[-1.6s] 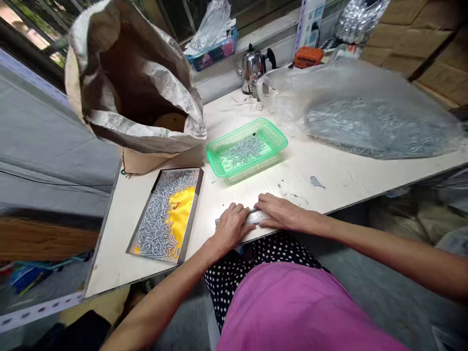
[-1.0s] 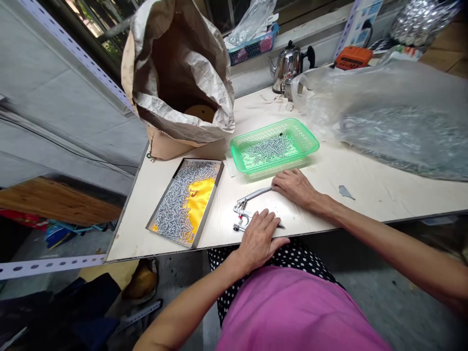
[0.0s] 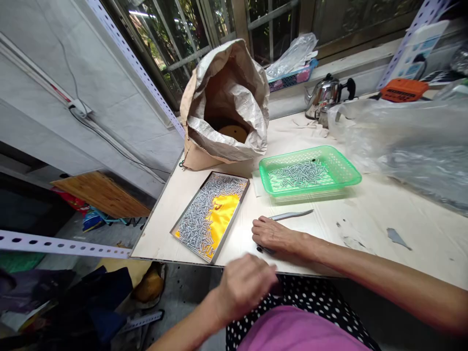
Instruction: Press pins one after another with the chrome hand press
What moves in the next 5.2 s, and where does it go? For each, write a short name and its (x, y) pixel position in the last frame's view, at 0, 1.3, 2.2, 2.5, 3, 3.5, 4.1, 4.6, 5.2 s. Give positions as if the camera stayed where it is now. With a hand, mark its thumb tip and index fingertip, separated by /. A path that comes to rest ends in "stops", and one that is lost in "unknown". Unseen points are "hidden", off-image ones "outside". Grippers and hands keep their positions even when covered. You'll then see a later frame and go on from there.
chrome hand press: (282, 220) (278, 228) (281, 236) (280, 235) (282, 238) (282, 242) (282, 242) (282, 243) (302, 241)
small metal pin: hidden hidden (266, 238) (270, 240) (269, 245) (268, 250) (268, 251) (268, 252) hidden
left hand: (272, 280)/(278, 274) (224, 193)/(223, 198) (270, 239)/(262, 244) (275, 243)/(264, 249) (276, 251)/(264, 257) (274, 257)/(264, 260) (275, 255)/(265, 260) (269, 253)/(262, 264) (296, 253)/(299, 227)
right hand: (256, 242)/(261, 243) (297, 248)/(292, 247) (300, 248)/(298, 252) (301, 247)/(298, 251) (301, 248)/(300, 253) (299, 261)/(288, 220) (299, 254)/(293, 222) (298, 254)/(301, 235) (308, 258)/(303, 231)

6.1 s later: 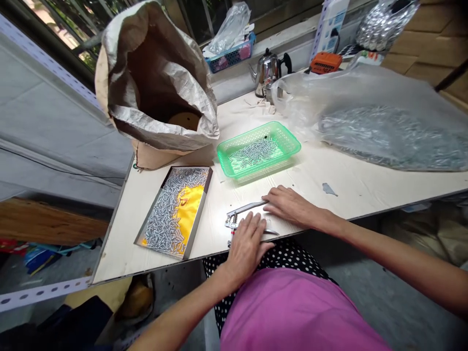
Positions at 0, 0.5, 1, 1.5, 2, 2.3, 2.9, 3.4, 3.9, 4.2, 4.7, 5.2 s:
chrome hand press: (244, 214) (243, 207) (247, 207) (235, 227) (240, 225) (241, 220) (241, 221) (241, 222) (239, 220) (238, 220) (250, 216) (256, 218)
small metal pin: hidden hidden hidden hidden (190, 212) (226, 226) (233, 233) (232, 233) (231, 233) (230, 234) hidden hidden
left hand: (271, 243)/(268, 221) (283, 260)/(272, 233) (279, 266)/(271, 236) (175, 215)/(174, 219) (189, 213)/(190, 216) (225, 227)/(226, 230) (237, 233)/(231, 239) (237, 236)/(230, 243) (235, 235)/(228, 243) (234, 235)/(228, 243) (251, 230)/(247, 210) (259, 225)/(251, 217)
right hand: (264, 208)/(265, 204) (234, 232)/(236, 230) (206, 228)/(209, 229) (239, 202)/(234, 199) (257, 230)/(259, 234) (257, 230)/(258, 232) (258, 230)/(259, 231) (260, 235)/(252, 207) (260, 232)/(246, 198) (257, 226)/(250, 203) (256, 225)/(254, 211) (263, 221)/(265, 220)

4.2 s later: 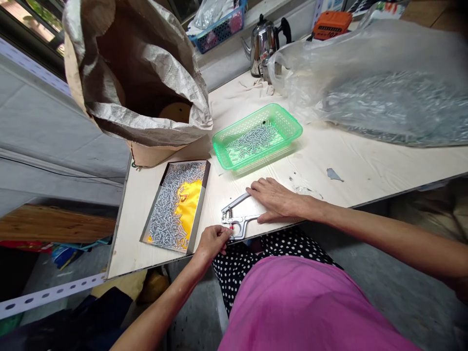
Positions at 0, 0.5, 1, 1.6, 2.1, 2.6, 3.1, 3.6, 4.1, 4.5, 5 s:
chrome hand press: (238, 214) (250, 210) (257, 210) (239, 212) (242, 201) (237, 206) (229, 221) (237, 216) (241, 215) stops
small metal pin: hidden hidden hidden hidden hidden hidden hidden (208, 209) (233, 228) stops
left hand: (236, 229)/(230, 237) (252, 223)/(247, 203) (260, 218)/(252, 210) (277, 241)/(271, 216) (288, 257)/(280, 232) (173, 211)/(177, 209) (180, 194)/(182, 197) (207, 212)/(208, 212) (237, 228)/(231, 237) stops
right hand: (258, 219)/(250, 196) (257, 217)/(255, 203) (264, 214)/(266, 212) (264, 194)/(263, 191) (234, 230)/(235, 229) (225, 236)/(229, 237) (227, 149)/(222, 146) (261, 222)/(263, 227) (263, 223)/(264, 224) (262, 222)/(264, 224) (266, 221)/(263, 225)

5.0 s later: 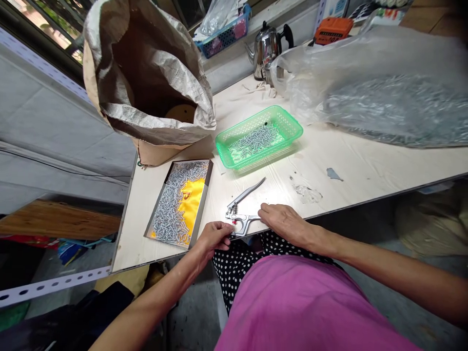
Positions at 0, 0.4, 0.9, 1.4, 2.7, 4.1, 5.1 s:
chrome hand press: (242, 213) (243, 211) (240, 211) (240, 212) (255, 206) (223, 222) (235, 214)
small metal pin: (234, 225) (234, 225) (233, 225) (232, 226) hidden (215, 194) hidden
left hand: (238, 227)/(232, 232) (241, 227)/(232, 233) (242, 226)/(231, 234) (240, 225)/(230, 234) (258, 213)/(252, 205) (183, 209)/(188, 204) (191, 184)/(196, 185)
right hand: (267, 218)/(264, 222) (264, 221)/(262, 219) (263, 218)/(250, 185) (262, 214)/(252, 194) (260, 210)/(261, 204) (207, 194)/(209, 197) (251, 223)/(246, 223)

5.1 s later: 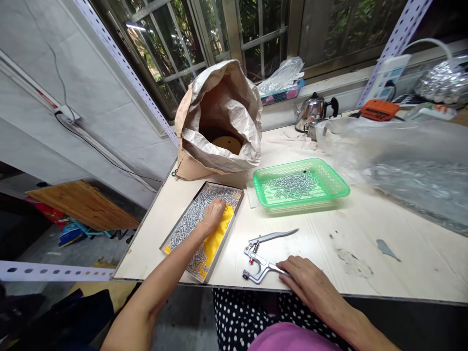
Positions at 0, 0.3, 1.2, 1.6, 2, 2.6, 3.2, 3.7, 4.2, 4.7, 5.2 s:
chrome hand press: (263, 256) (262, 256) (271, 253) (274, 253) (273, 254) (273, 254) (273, 256) (290, 252) (297, 258) (297, 260) (270, 255)
left hand: (221, 208)/(224, 209) (220, 212)/(220, 214) (269, 265)/(260, 272) (275, 272)/(261, 278) (272, 274)/(262, 282) (272, 275)/(263, 282) (264, 269)/(260, 282) (290, 265)/(289, 240) (300, 270)/(291, 254) (299, 268)/(293, 257) (319, 312)/(313, 279)
right hand: (283, 274)/(276, 272) (282, 275)/(276, 270) (292, 263)/(289, 263) (294, 262)/(293, 265) (295, 266)/(294, 266) (293, 270)/(280, 230) (292, 266)/(292, 248) (299, 270)/(292, 242) (305, 267)/(304, 260) (307, 265)/(304, 264) (297, 237)/(299, 238)

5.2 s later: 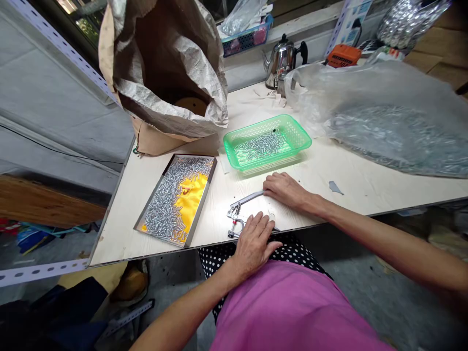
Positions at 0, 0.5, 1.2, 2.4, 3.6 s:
chrome hand press: (243, 213) (245, 202) (248, 212) stops
left hand: (281, 246)/(277, 223) (268, 236)/(273, 231) (272, 231)/(278, 226) (186, 187)/(191, 189) (245, 230)/(233, 234)
right hand: (265, 193)/(267, 194) (229, 226)/(235, 227) (204, 213)/(205, 215) (266, 222)/(263, 224) (267, 224)/(267, 224)

